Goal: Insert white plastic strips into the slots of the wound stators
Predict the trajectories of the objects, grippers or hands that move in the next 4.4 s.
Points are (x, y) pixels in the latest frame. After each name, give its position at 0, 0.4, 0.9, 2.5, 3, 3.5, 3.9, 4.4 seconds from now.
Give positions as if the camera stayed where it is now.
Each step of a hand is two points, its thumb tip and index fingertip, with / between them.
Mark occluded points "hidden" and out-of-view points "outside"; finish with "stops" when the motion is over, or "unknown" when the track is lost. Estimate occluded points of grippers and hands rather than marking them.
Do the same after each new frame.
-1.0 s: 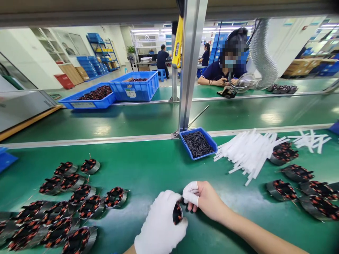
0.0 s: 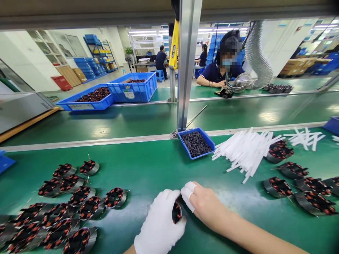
copper-wound stator: (176, 211) (176, 210) (176, 209) (269, 196) stops
copper-wound stator: (115, 198) (115, 198) (115, 198) (154, 199) (165, 201) (178, 204) (176, 209) (175, 211)
left hand: (178, 214)/(182, 199) (176, 213)/(170, 179) (176, 213)/(170, 178) (155, 204)/(154, 199) unknown
right hand: (190, 197)/(185, 199) (175, 200)/(172, 205) (171, 199)/(175, 205) (199, 144)/(200, 143) (202, 139)/(200, 139) (190, 198)/(190, 200) (189, 195)/(190, 202) (193, 193)/(192, 199)

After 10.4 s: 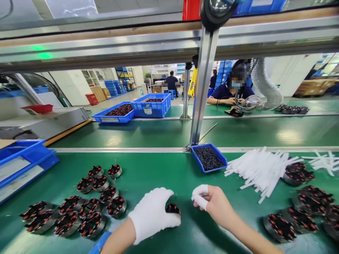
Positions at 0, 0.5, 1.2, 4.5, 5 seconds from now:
copper-wound stator: (172, 212) (179, 218) (179, 221) hidden hidden
left hand: (177, 219)/(175, 199) (179, 227)/(185, 215) (179, 228)/(183, 216) unknown
right hand: (195, 197)/(194, 202) (186, 190)/(187, 195) (183, 195)/(185, 198) unknown

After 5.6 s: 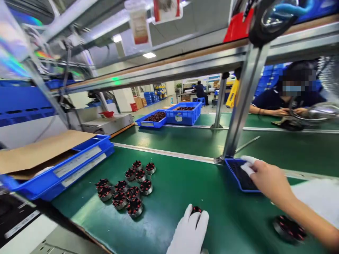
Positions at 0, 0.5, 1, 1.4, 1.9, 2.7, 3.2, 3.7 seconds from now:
copper-wound stator: (196, 214) (206, 226) (209, 234) (208, 234) (208, 233) (208, 232) (209, 235) (209, 236)
left hand: (196, 242)/(203, 214) (219, 236)/(209, 222) (213, 238)/(220, 216) (213, 238)/(220, 216) (213, 237)/(221, 216) (213, 237)/(213, 203) (214, 242)/(209, 198) (214, 242)/(212, 199)

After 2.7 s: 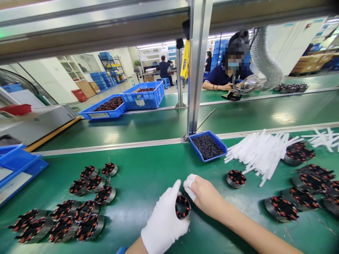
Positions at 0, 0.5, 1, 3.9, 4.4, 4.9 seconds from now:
copper-wound stator: (90, 227) (90, 227) (90, 227) (100, 231) (153, 218) (204, 205)
left hand: (183, 217)/(181, 184) (184, 221)/(177, 180) (184, 221)/(179, 181) (102, 244)/(100, 231) unknown
right hand: (188, 189)/(187, 195) (186, 197)/(195, 208) (186, 199)/(190, 203) unknown

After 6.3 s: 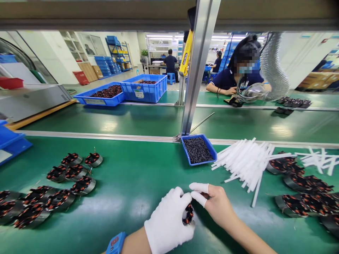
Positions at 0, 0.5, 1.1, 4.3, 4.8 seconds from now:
copper-wound stator: (83, 186) (83, 186) (83, 186) hidden (173, 203)
left hand: (188, 222)/(191, 209) (191, 222)/(191, 208) (189, 222)/(185, 180) (162, 183)/(164, 179) (176, 217)/(177, 203)
right hand: (195, 192)/(189, 187) (201, 196)/(190, 193) (189, 195)/(187, 202) unknown

